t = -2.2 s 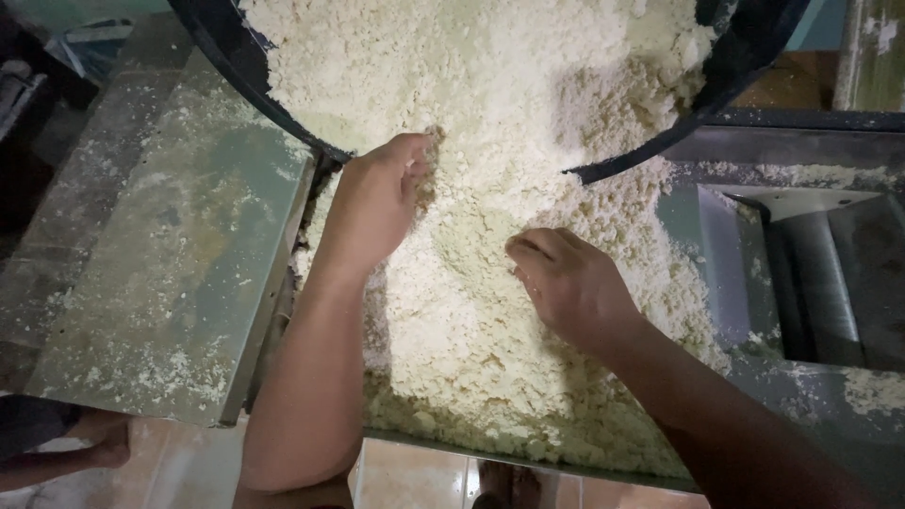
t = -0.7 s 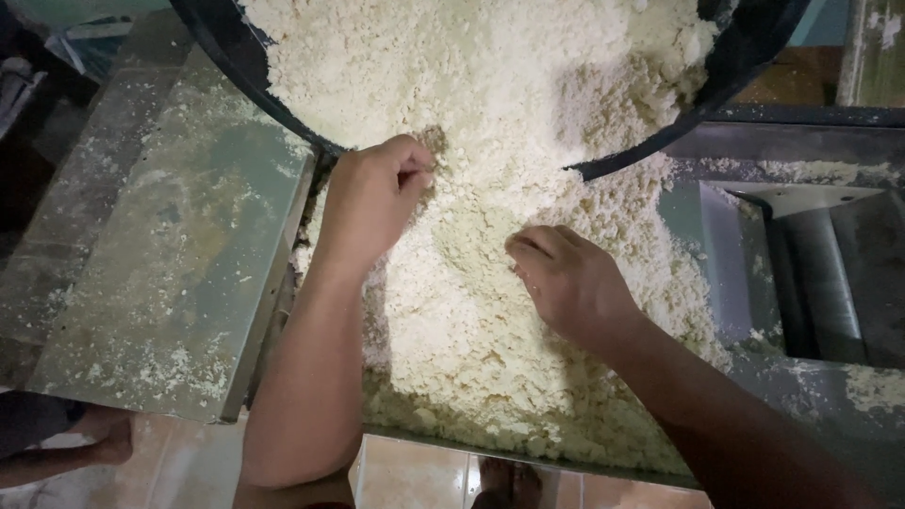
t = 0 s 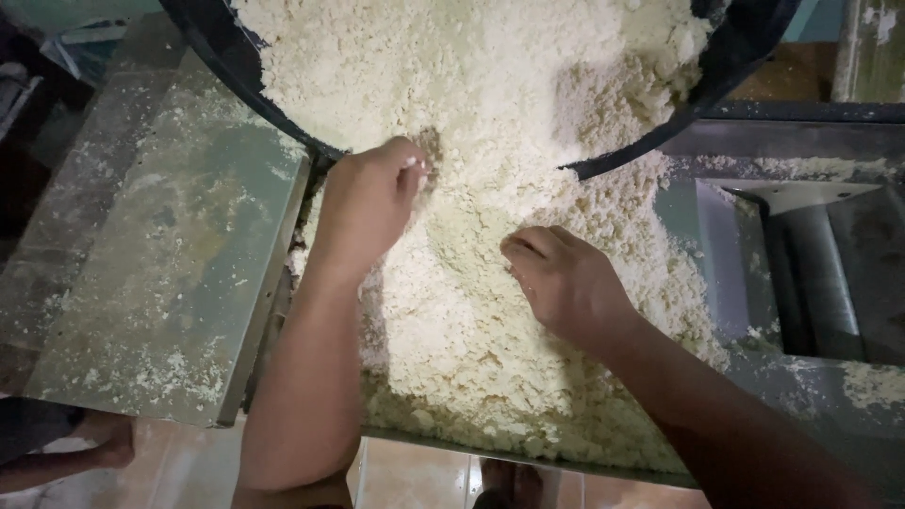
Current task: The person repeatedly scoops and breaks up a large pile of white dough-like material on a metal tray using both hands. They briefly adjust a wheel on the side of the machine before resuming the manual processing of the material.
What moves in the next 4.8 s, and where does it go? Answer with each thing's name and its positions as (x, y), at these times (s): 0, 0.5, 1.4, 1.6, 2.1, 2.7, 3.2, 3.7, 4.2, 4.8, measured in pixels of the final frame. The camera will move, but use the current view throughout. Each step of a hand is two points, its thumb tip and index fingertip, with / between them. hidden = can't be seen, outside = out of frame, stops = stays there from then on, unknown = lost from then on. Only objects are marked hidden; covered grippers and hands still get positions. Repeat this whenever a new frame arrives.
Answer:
left hand: (414, 170)/(425, 176) (403, 175)/(411, 135) (410, 166)/(412, 157) (416, 173)/(412, 177) (427, 167)/(414, 177) (428, 173)/(415, 174) (429, 185)/(412, 179) (429, 175)/(422, 162) (411, 171)/(427, 154) (419, 171)/(432, 159)

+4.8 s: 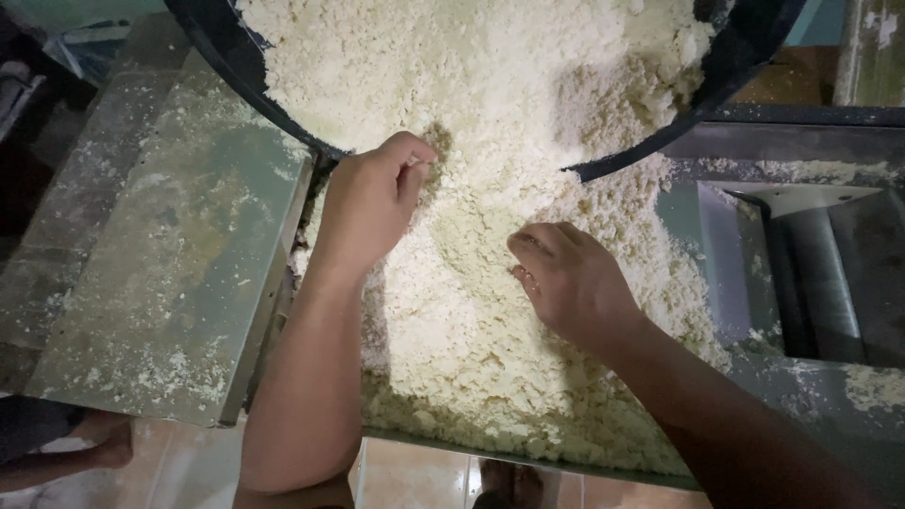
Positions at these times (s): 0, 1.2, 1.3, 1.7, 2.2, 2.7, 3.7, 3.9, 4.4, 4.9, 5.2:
left hand: (423, 173)/(435, 160) (422, 159)/(409, 176) (422, 160)/(407, 181) (398, 174)/(411, 158) (469, 266)/(461, 180) (433, 205)/(451, 182) (453, 218)/(448, 156) (464, 258)/(463, 185) (427, 207)/(442, 190) (435, 175)/(424, 185) (429, 183)/(430, 179)
right hand: (515, 268)/(511, 251) (516, 265)/(514, 248) (515, 265)/(515, 249) (515, 265)/(512, 252) (511, 266)/(516, 234) (516, 275)/(519, 240) (508, 288)/(527, 231) (512, 282)/(514, 238) (530, 258)/(522, 242) (528, 250)/(520, 236) (538, 242)/(526, 238)

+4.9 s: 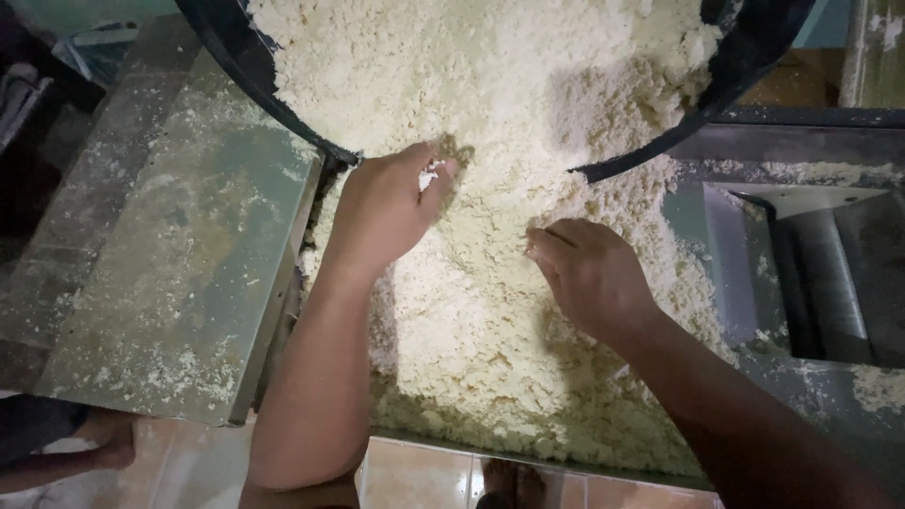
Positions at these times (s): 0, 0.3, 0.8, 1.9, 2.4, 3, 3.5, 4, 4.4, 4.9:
left hand: (444, 175)/(433, 185) (438, 183)/(439, 179) (469, 234)/(466, 177) (458, 171)/(439, 193) (445, 192)/(442, 192) (453, 220)/(461, 195) (439, 204)/(455, 191) (448, 202)/(451, 180) (439, 207)/(450, 200) (439, 200)/(447, 191)
right hand: (535, 251)/(526, 236) (545, 243)/(532, 238) (521, 268)/(530, 238) (540, 253)/(538, 256) (531, 260)/(533, 246) (530, 261)/(532, 257) (537, 257)/(538, 260) stops

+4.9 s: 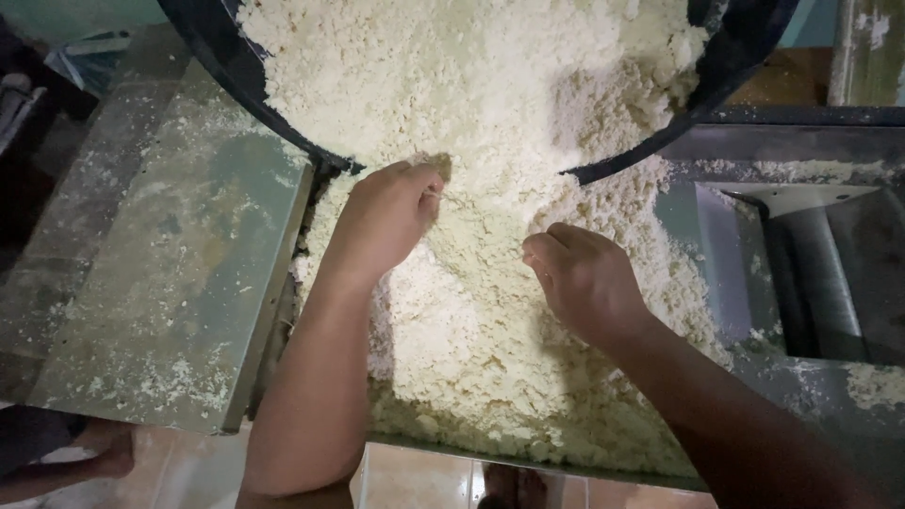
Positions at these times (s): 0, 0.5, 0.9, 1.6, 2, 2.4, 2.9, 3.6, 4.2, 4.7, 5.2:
left hand: (430, 204)/(438, 195) (476, 255)/(456, 178) (437, 229)/(459, 205) (452, 203)/(440, 189) (471, 236)/(471, 175) (449, 252)/(468, 206) (452, 202)/(456, 191) (443, 206)/(450, 187) (459, 261)/(471, 199) (442, 222)/(455, 203) (459, 197)/(450, 196)
right hand: (530, 254)/(533, 257) (498, 292)/(514, 247) (523, 276)/(519, 261) (532, 247)/(526, 245) (504, 293)/(525, 226) (522, 277)/(533, 247) (527, 242)/(546, 239) (529, 268)/(525, 236) (523, 276)/(552, 228) (546, 272)/(543, 238) (539, 260)/(555, 243)

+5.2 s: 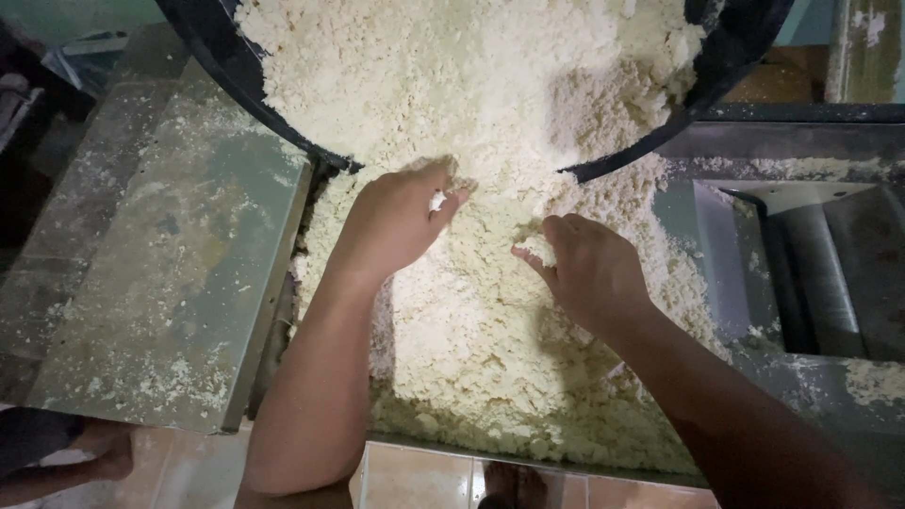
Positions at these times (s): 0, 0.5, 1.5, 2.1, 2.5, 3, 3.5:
left hand: (457, 195)/(449, 194) (448, 195)/(447, 198) (465, 266)/(461, 185) (441, 216)/(461, 197) (448, 204)/(445, 196) (443, 196)/(445, 197) (481, 249)/(474, 171)
right hand: (538, 258)/(553, 242) (542, 255)/(541, 235) (510, 272)/(528, 224) (528, 267)/(530, 239) (529, 257)/(542, 243) (537, 241)/(535, 241) (514, 258)/(527, 221)

